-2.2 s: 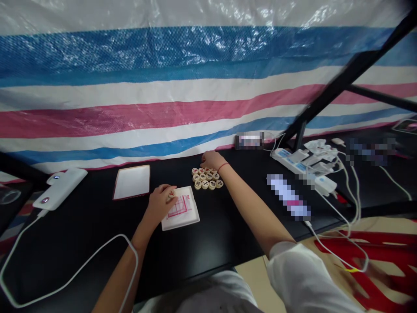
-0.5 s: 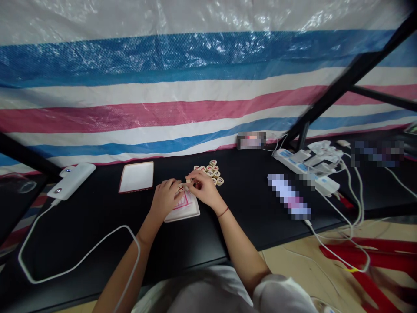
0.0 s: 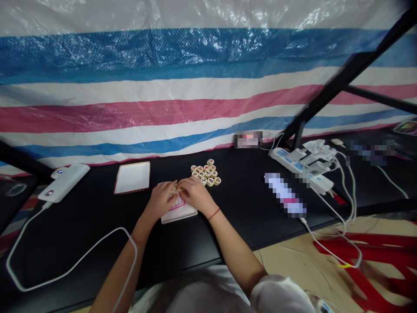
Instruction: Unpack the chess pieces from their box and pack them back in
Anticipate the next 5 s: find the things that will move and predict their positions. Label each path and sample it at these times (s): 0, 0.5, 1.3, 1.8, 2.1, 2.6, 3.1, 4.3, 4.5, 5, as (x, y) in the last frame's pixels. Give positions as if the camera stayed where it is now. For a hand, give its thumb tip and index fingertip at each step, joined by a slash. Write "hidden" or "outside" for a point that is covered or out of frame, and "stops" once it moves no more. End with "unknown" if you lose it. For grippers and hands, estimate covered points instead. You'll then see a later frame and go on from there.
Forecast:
round wooden chess piece: (173, 189) hidden hidden hidden hidden hidden hidden hidden (162, 187) (162, 187)
round wooden chess piece: (210, 162) (210, 162) (211, 158) (208, 156) (181, 182) (181, 189) hidden (178, 184) stops
round wooden chess piece: hidden hidden hidden hidden hidden (199, 170) (189, 181) (185, 183) stops
round wooden chess piece: hidden hidden hidden hidden hidden hidden hidden hidden (186, 168) (166, 193)
left hand: (175, 193)/(177, 182) (173, 191)/(178, 182) (180, 190)/(182, 183) (184, 190)/(181, 175) (181, 189)/(183, 177) (182, 191)/(182, 190) (184, 190)/(185, 184) (173, 188)/(174, 177) (170, 185)/(171, 175) (167, 197)/(169, 192)
right hand: (183, 191)/(178, 191) (182, 190)/(179, 188) (210, 159)/(212, 155) (206, 160)/(206, 157) (180, 185)/(180, 180) (194, 172)/(197, 169) (189, 184)/(187, 179) (192, 169)/(191, 168) (183, 169)/(184, 166) (175, 181)/(178, 176)

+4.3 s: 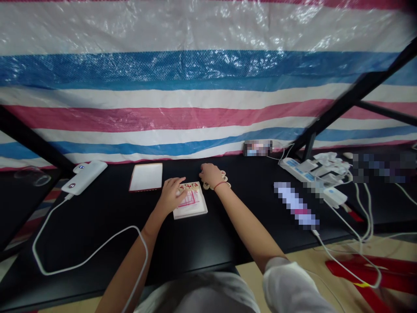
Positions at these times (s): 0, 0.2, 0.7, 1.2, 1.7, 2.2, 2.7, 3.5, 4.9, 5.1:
round wooden chess piece: hidden (197, 171) (179, 193) (175, 197) (177, 196) hidden hidden hidden hidden hidden
round wooden chess piece: hidden hidden hidden hidden hidden (206, 174) (208, 169) (193, 183) (184, 195) (183, 194)
left hand: (184, 189)/(186, 178) (182, 186)/(184, 176) (179, 197)/(181, 192) (175, 198)/(179, 197) (169, 191)/(175, 183) (175, 190)/(177, 183) (180, 193)/(178, 182) (181, 191)/(182, 190) (180, 199)/(182, 182) (186, 198)/(186, 180)
right hand: (202, 173)/(201, 171) (195, 172)/(195, 169) (188, 182)/(190, 178) (186, 196)/(184, 192) (181, 201)/(176, 197) (201, 175)/(199, 172) (209, 173)/(206, 169) (194, 182)/(194, 178) (192, 190)/(189, 188) (212, 171)/(211, 168)

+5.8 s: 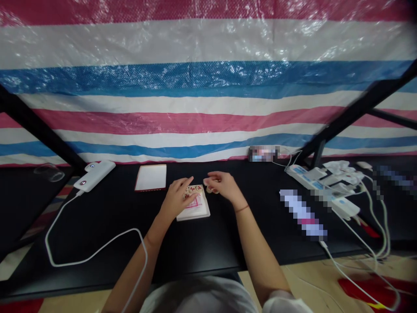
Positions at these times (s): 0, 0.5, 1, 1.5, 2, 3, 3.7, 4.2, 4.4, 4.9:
round wooden chess piece: (207, 181) (183, 188) (180, 188) (184, 189) (193, 195) hidden hidden hidden hidden hidden
round wooden chess piece: hidden (226, 178) (226, 178) (226, 178) (226, 178) (227, 173) (205, 184) (213, 184) (214, 184) (206, 191)
left hand: (194, 193)/(194, 179) (186, 188)/(185, 186) (183, 187)/(182, 186) (186, 189)/(187, 186) (192, 194)/(195, 193) (191, 199)/(197, 193) (203, 192)/(207, 181) (197, 196)/(198, 195) (200, 199)/(199, 200) (195, 197)/(194, 188)
right hand: (205, 179)/(206, 175) (197, 197)/(195, 194) (196, 199)/(196, 202) (195, 199)/(193, 200) (207, 187)/(203, 189) (226, 174)/(225, 172) (206, 185)/(207, 181) (213, 180)/(211, 181) (215, 180)/(213, 182) (206, 195)/(202, 190)

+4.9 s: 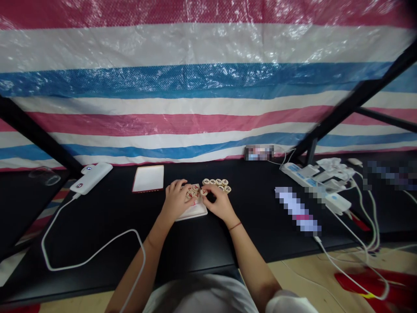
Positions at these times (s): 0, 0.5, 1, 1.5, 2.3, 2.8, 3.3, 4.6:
round wooden chess piece: (206, 182) (206, 182) (205, 181) (186, 194) (178, 202) (177, 203) (179, 203) (177, 207)
left hand: (193, 197)/(192, 188) (188, 200)/(188, 185) (176, 192)/(177, 192) (185, 198)/(187, 189) (177, 211)/(179, 212) (175, 211)/(178, 210) (177, 209)/(176, 212) (171, 200)/(174, 202)
right hand: (204, 195)/(200, 190) (198, 197)/(196, 196) (205, 184)/(202, 180) (185, 196)/(185, 188) (188, 196)/(189, 192) (188, 198)/(188, 193) (188, 199)/(187, 194) (182, 211)/(177, 210)

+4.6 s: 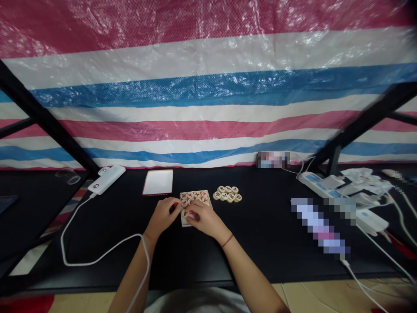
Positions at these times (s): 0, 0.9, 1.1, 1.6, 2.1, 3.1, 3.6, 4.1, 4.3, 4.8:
round wooden chess piece: (221, 189) (222, 188) (221, 187) (219, 187) (192, 203) (193, 211) stops
round wooden chess piece: hidden hidden hidden hidden (227, 189) (227, 189) (227, 189) (225, 187) (225, 186) (205, 197)
left hand: (179, 205)/(182, 206) (183, 206)/(184, 209) (182, 206)/(184, 207) (181, 205)/(183, 207) (191, 209)/(193, 196) (184, 203)/(184, 201) (194, 214)/(196, 214) (192, 213)/(195, 212) (193, 211)/(195, 206) (202, 201)/(206, 195)
right hand: (189, 217)/(185, 215) (221, 188)/(218, 184) (219, 187)/(216, 185) (219, 189)/(216, 185) (192, 203)/(191, 194) (194, 215)/(195, 220) (220, 196)/(216, 196) (223, 188)/(224, 185) (224, 186)/(223, 182) (203, 199)/(204, 187)

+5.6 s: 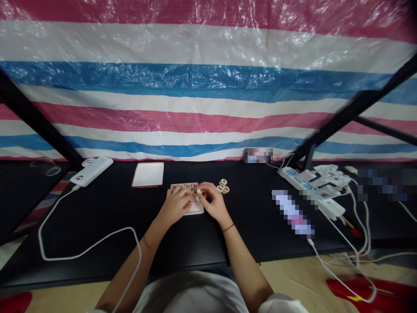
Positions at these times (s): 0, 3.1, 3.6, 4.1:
round wooden chess piece: (198, 192) (190, 198) stops
left hand: (190, 203)/(192, 205) (182, 202)/(183, 191) (182, 202)/(184, 192) (176, 195)/(177, 188)

